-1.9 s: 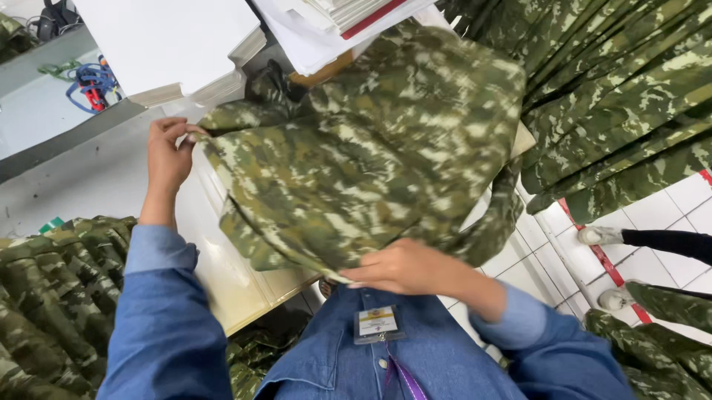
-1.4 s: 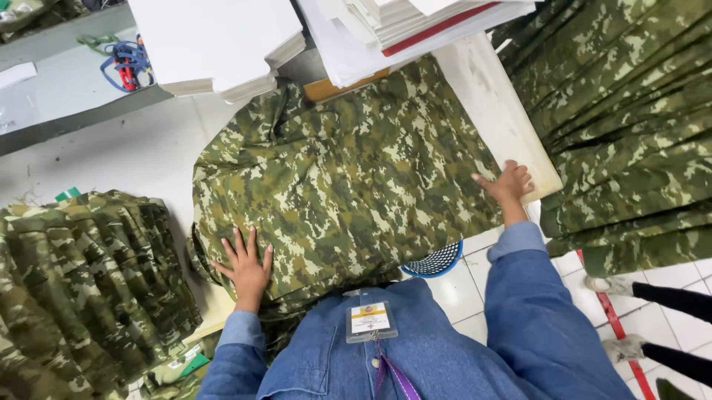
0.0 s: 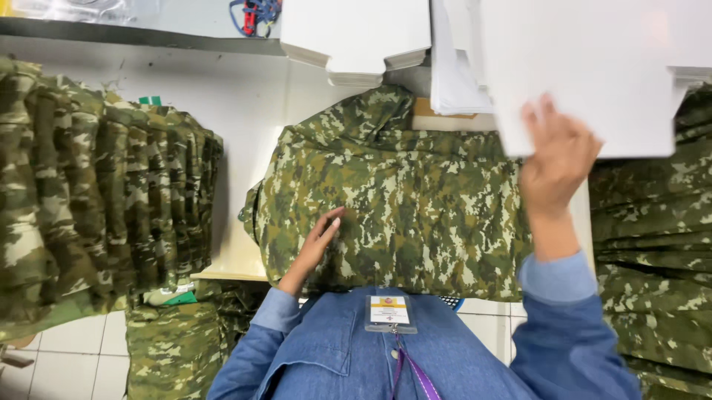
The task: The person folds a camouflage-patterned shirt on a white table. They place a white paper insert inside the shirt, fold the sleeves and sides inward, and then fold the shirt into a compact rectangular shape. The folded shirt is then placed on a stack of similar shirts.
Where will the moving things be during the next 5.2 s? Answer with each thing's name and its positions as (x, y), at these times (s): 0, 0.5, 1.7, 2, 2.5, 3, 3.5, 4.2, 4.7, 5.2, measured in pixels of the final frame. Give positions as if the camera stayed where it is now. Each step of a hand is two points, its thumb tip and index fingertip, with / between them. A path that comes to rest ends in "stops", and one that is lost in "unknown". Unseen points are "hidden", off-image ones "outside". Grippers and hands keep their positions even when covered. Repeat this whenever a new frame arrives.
camouflage shirt: (395, 211) (395, 211) (406, 217) (420, 216) (426, 183) (421, 229) (424, 237) (414, 233) (436, 249) (427, 233)
white paper insert: (584, 78) (379, 221) (334, 219) (333, 220) (329, 223) (332, 252) stops
left hand: (336, 227)/(344, 214) (321, 236)/(317, 224) (246, 213)/(245, 206) (300, 223)/(297, 199) (304, 229)/(303, 192) (295, 218)/(287, 176) (311, 253)/(310, 200) (308, 248)/(315, 216) (307, 246)/(322, 218) (311, 245)/(304, 235)
right hand: (537, 135)/(521, 120) (402, 232)/(412, 216) (383, 208)/(386, 200) (378, 213)/(394, 195) (357, 149)/(382, 139) (366, 236)/(367, 233) (489, 177)/(486, 172) (391, 156)/(408, 157) (477, 306)/(445, 271) (492, 282)/(495, 287)

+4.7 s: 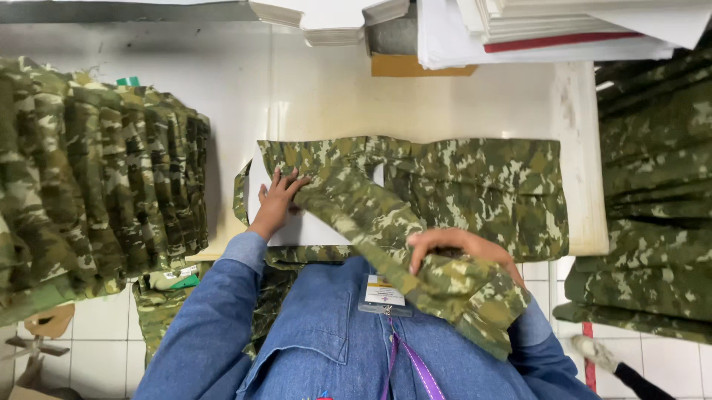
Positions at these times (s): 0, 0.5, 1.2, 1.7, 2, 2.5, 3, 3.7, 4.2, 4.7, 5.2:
camouflage shirt: (417, 200) (419, 193) (396, 207) (378, 204) (407, 192) (403, 194) (389, 192) (395, 190) (374, 185) (376, 188) (352, 199)
left hand: (297, 217)/(309, 187) (301, 216)/(294, 206) (292, 246)/(299, 222) (296, 213)/(291, 202) (296, 210)/(288, 207) (291, 203)/(282, 202) (291, 198)/(278, 199) (290, 201)/(279, 203) (293, 197)/(281, 200) (293, 194)/(283, 199) (288, 195)/(271, 195)
right hand: (463, 255)/(428, 222) (491, 238)/(495, 244) (356, 297)/(367, 275) (370, 177)/(376, 159) (492, 259)/(492, 230) (527, 169)/(548, 138) (353, 108)/(354, 96) (516, 170)/(534, 149) (462, 54)/(459, 31) (465, 21)/(456, 11) (306, 183)/(304, 182)

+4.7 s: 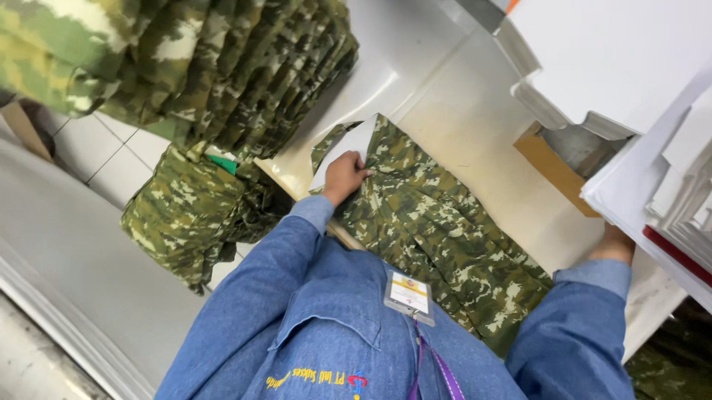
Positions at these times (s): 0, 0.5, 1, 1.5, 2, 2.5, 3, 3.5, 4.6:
camouflage shirt: (439, 239) (420, 235) (398, 232) (396, 228) (400, 230) (444, 248) (455, 252) (455, 236) (424, 171)
small clear plastic clip: hidden (382, 176) (356, 171) (354, 170) (352, 169) (385, 171) (385, 171) (385, 171) hidden
left hand: (372, 179)/(361, 176) (371, 181)/(359, 169) (366, 185)/(353, 159) (367, 184)/(356, 165) (368, 182)/(359, 171) (390, 227)/(418, 214) (351, 205)/(377, 200) (413, 253)/(443, 236) (363, 205)/(364, 192)
right hand: (636, 185)/(638, 172) (395, 187)/(393, 185) (360, 177)/(362, 170) (365, 174)/(359, 174) (367, 172)/(366, 180) (528, 319)/(543, 329) (499, 302)/(512, 304) (542, 342)/(564, 365) (436, 257)/(451, 239)

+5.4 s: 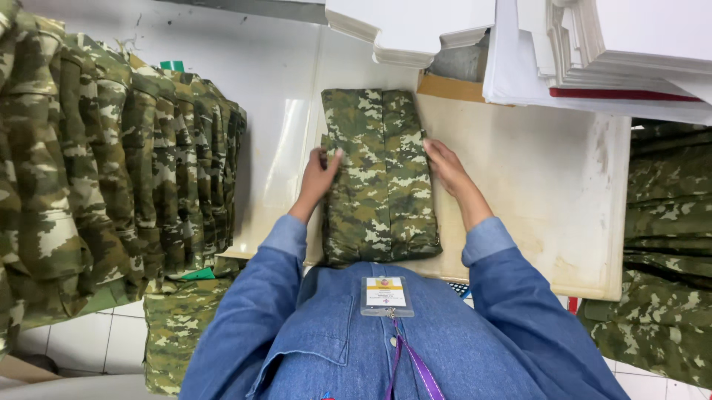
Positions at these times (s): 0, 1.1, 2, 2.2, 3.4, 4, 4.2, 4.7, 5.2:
camouflage shirt: (378, 178) (381, 177) (384, 186) (402, 194) (403, 208) (403, 196) (405, 195) (392, 200) (395, 204)
white paper insert: hidden hidden (370, 119) (361, 143) (338, 171) stops
small clear plastic clip: hidden hidden hidden hidden hidden hidden hidden (381, 121) (349, 139)
left hand: (348, 159)/(329, 157) (350, 145)/(334, 113) (353, 159)/(350, 150) (386, 180)/(363, 180) (374, 212)/(367, 185) (367, 178)/(357, 167) (365, 177)/(353, 153) (368, 154)/(351, 153) (356, 151)/(352, 151)
right hand: (426, 148)/(425, 146) (382, 160)/(396, 150) (393, 135)/(401, 136) (369, 131)/(394, 139) (367, 190)/(365, 165) (438, 66)/(442, 50) (439, 63)/(447, 52) (382, 125)/(381, 113) (351, 142)/(352, 137)

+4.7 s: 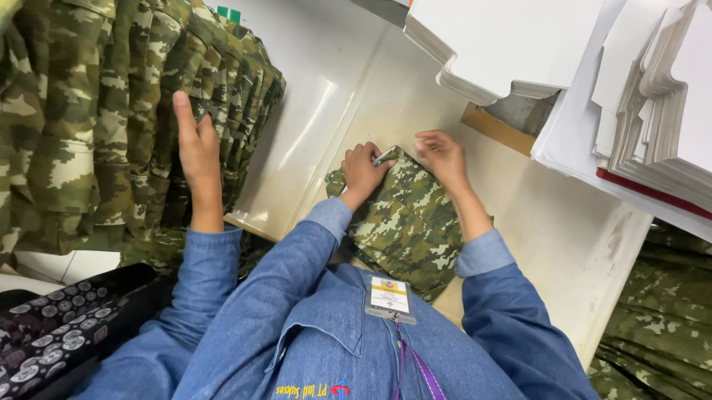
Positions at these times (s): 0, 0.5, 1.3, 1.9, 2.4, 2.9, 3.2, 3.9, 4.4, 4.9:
camouflage shirt: (403, 222) (404, 228) (406, 224) (408, 221) (404, 222) (421, 221) (419, 226) (409, 221) (413, 218) (419, 227)
small clear plastic clip: (421, 146) (381, 150) (382, 158) hidden hidden hidden hidden hidden hidden hidden
small clear plastic clip: hidden hidden hidden hidden (461, 163) (374, 216) (358, 218) (333, 208) (335, 209) hidden
left hand: (395, 170)/(378, 164) (384, 164)/(380, 162) (386, 170)/(380, 165) (345, 240)/(333, 223) (335, 220)/(331, 215) (338, 227)/(341, 218) (346, 223)/(344, 224) (344, 220)/(341, 218) (343, 220)/(342, 220) (349, 219)/(347, 210)
right hand: (420, 150)/(423, 137) (383, 153)/(385, 149) (397, 166)/(393, 163) (492, 108)/(501, 104) (458, 166)/(462, 164) (382, 232)/(375, 222) (370, 236)/(361, 224) (338, 211)/(335, 203) (344, 217)/(342, 213) (469, 250)/(487, 259)

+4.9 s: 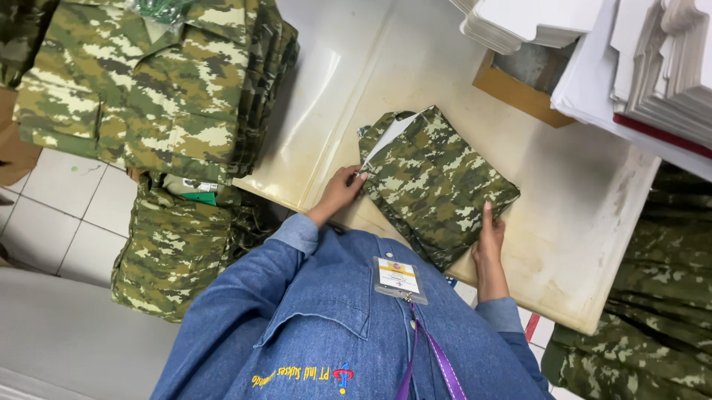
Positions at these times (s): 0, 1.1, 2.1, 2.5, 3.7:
camouflage shirt: (437, 183) (430, 187) (147, 62) (102, 96) (102, 96)
left hand: (366, 181)/(362, 174) (388, 194)/(375, 167) (78, 106)/(32, 52) (73, 151)/(49, 131) (64, 316)/(86, 309)
right hand: (487, 203)/(503, 215) (477, 175)/(480, 178) (251, 50)/(262, 35) (256, 81)/(261, 67) outside

